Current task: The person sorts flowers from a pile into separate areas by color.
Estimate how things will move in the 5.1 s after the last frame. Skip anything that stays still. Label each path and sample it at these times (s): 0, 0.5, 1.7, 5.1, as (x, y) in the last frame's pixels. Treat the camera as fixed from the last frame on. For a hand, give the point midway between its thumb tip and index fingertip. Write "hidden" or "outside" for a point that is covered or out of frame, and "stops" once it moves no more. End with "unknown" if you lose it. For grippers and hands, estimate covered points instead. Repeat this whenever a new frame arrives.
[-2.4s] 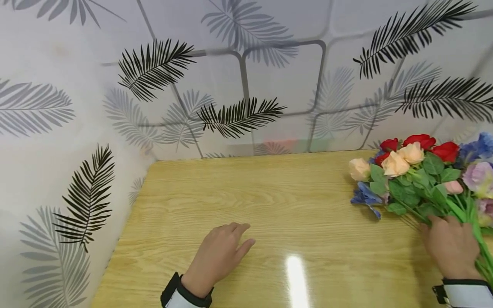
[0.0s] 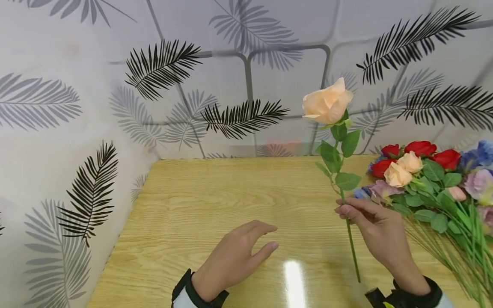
peach rose: (330, 106) (301, 122) (242, 125) (155, 184)
left hand: (276, 230) (294, 233) (259, 215) (145, 231)
right hand: (335, 200) (307, 218) (295, 231) unknown

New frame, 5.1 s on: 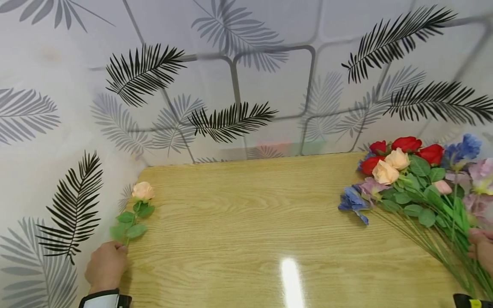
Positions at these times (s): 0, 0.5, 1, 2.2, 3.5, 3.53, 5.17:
pink iris: hidden hidden (468, 146) (314, 163) (223, 179) (224, 177) (180, 206)
left hand: (135, 242) (134, 242) (145, 225) (244, 221) (236, 224) (233, 223) (189, 233)

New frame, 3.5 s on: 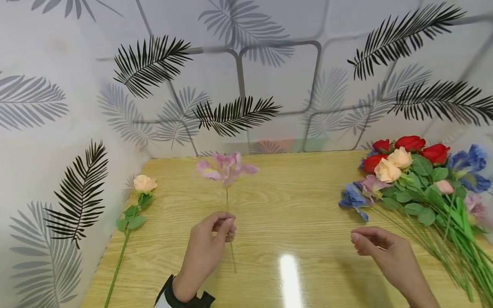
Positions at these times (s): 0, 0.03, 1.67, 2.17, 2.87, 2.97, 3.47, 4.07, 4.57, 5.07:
pink iris: (226, 169) (227, 168) (183, 197) (182, 197) (178, 196) stops
blue iris: (468, 168) (468, 168) (468, 168) (468, 168) (451, 147) (446, 146) (402, 134) (270, 161) (247, 173) (246, 166)
left hand: (237, 216) (234, 215) (190, 225) (188, 225) (183, 224) (183, 224) (188, 212) (245, 223) (273, 237) (259, 228)

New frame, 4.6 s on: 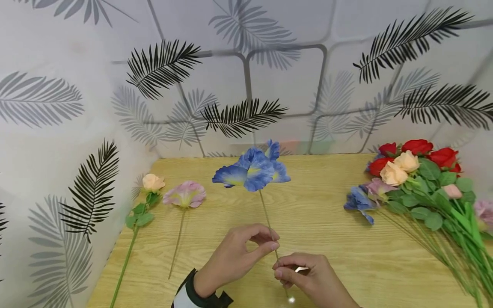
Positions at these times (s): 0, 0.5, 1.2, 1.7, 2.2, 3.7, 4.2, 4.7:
blue iris: (253, 170) (253, 164) (223, 173) (225, 186) (229, 192) (225, 192) stops
blue iris: (360, 202) (360, 202) (360, 202) (360, 202) (362, 204) (385, 168) (310, 184) (272, 196)
left hand: (277, 236) (263, 227) (236, 222) (231, 228) (227, 231) (233, 226) (269, 232) (277, 242)
right hand: (275, 258) (292, 249) (397, 232) (401, 233) (402, 237) (357, 225) (304, 245) (277, 256)

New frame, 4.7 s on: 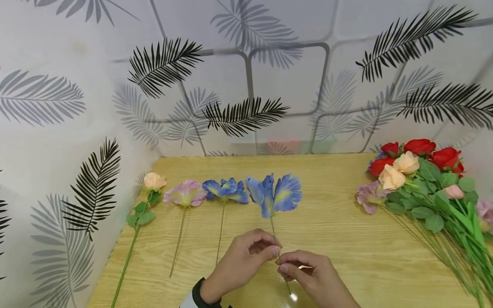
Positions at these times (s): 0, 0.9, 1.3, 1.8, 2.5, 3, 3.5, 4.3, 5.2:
blue iris: (273, 195) (228, 179) (225, 183) (220, 189) (221, 188) (236, 194) stops
pink iris: (371, 196) (371, 196) (371, 196) (371, 196) (365, 194) (373, 179) (368, 172) (342, 175) (277, 198)
left hand: (279, 241) (232, 217) (226, 219) (225, 220) (226, 216) (227, 222) (227, 223) (238, 220) (288, 239)
right hand: (278, 255) (381, 226) (393, 232) (397, 231) (393, 239) (382, 233) (370, 229) (347, 233) (286, 254)

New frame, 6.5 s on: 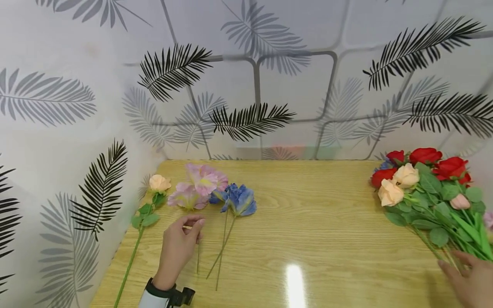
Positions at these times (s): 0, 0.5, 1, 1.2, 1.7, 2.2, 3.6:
pink iris: (205, 181) (195, 192) (194, 190) (188, 187) (196, 195) (203, 196) (198, 197)
peach rose: (391, 193) (391, 193) (391, 193) (391, 193) (403, 175) (414, 155) (339, 150)
left hand: (209, 214) (198, 220) (197, 217) (195, 214) (198, 221) (201, 221) (210, 213)
right hand: (435, 248) (455, 236) unknown

